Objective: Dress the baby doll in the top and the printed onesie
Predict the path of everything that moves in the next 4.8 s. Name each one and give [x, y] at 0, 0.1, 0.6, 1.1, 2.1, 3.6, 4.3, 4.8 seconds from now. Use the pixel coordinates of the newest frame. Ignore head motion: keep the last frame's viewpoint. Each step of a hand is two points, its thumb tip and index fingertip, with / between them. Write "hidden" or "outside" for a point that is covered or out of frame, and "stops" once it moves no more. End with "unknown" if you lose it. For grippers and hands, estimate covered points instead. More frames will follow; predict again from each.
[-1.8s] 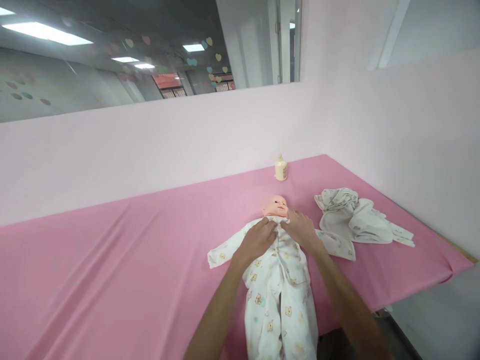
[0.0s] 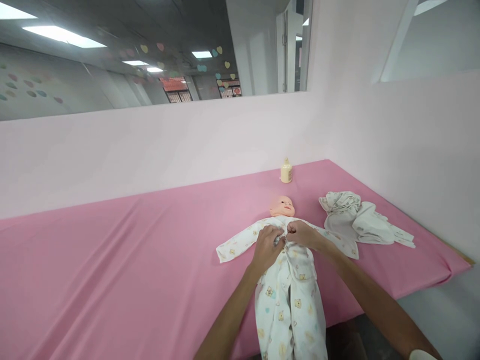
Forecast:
white printed baby top: [287, 243] [287, 244] [285, 244] [285, 243] [285, 241] [285, 245] [292, 248] [293, 253]
left hand: [283, 238]/[286, 237] [283, 237]/[286, 238] [282, 235]/[283, 241] [275, 234]/[275, 237] [276, 235]/[276, 238] [276, 239]/[278, 238] [288, 257]/[286, 245] [290, 261]/[288, 252]
right hand: [290, 238]/[295, 236] [291, 238]/[294, 236] [287, 236]/[293, 238] [289, 244]/[294, 241] [294, 251]/[288, 256] [287, 249]/[286, 249] [292, 250]/[291, 251] unknown

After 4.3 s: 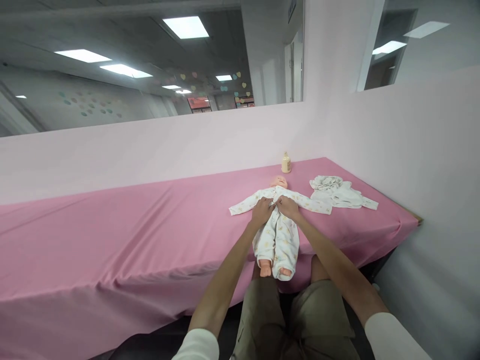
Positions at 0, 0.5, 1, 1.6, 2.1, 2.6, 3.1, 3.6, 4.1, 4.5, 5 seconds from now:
left hand: [274, 206]/[274, 201] [275, 207]/[275, 205] [272, 207]/[274, 206] [270, 206]/[273, 207] [260, 200]/[264, 199] [235, 203]/[233, 204] [249, 202]/[247, 205] [239, 203]/[242, 207] [233, 203]/[237, 207] [230, 205]/[234, 207] [240, 201]/[241, 206]

